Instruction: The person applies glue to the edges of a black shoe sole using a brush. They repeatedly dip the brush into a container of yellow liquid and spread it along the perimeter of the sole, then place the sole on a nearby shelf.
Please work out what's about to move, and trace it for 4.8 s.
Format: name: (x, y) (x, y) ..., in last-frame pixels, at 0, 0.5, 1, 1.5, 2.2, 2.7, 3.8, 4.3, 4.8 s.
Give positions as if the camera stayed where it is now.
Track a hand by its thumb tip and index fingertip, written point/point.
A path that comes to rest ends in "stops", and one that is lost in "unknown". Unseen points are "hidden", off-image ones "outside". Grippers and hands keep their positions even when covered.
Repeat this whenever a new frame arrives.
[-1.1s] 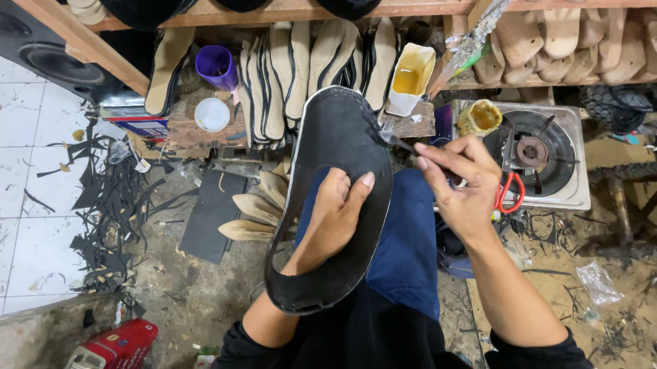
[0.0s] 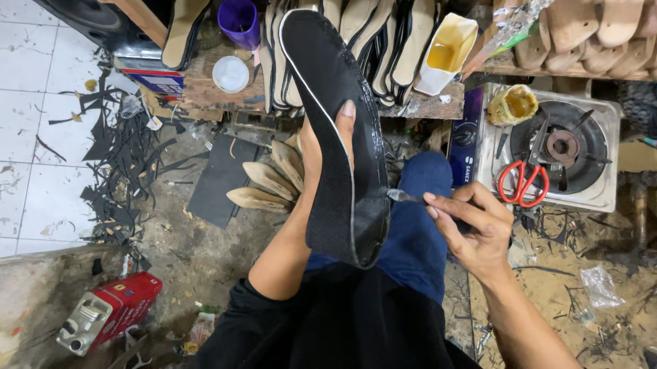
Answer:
black shoe upper with white trim: (334, 128) (352, 134) (348, 135) (354, 64) (529, 53) (616, 84) outside outside outside
blue and black glue toothbrush: (413, 199) (425, 151) (452, 103) (458, 186) (606, 193) outside (593, 123) (642, 151) (616, 144)
left hand: (346, 110)/(341, 104) (369, 132)/(359, 122) (395, 184)/(404, 167) (387, 49)/(379, 48) outside outside (435, 85)/(449, 88) unknown
right hand: (432, 207)/(432, 192) (450, 165)/(452, 148) (474, 121)/(481, 102) (390, 203)/(455, 135) (505, 165)/(542, 148) (555, 187)/(599, 178) (503, 85)/(523, 80) (572, 101)/(576, 120) (577, 109)/(591, 129)

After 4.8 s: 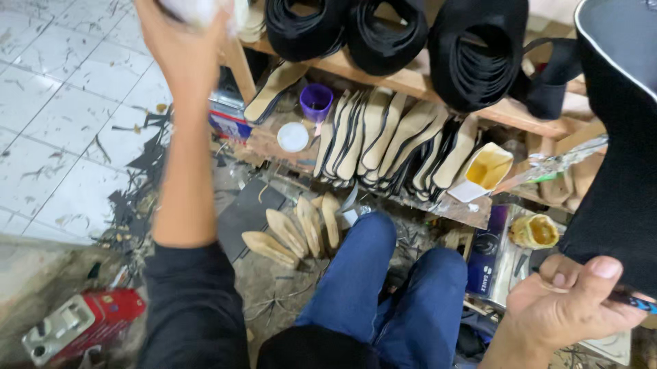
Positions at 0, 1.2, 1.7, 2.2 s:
black shoe upper with white trim: (621, 154) (388, 133) hidden hidden
blue and black glue toothbrush: (639, 303) (471, 227) (559, 261) (581, 282)
small white plastic container: (197, 10) (291, 129) stops
left hand: (225, 10)/outside (388, 204)/(398, 185) unknown
right hand: (606, 264)/(616, 283) (407, 211)/(435, 194) (494, 241)/(530, 222) (516, 261)/(547, 247)

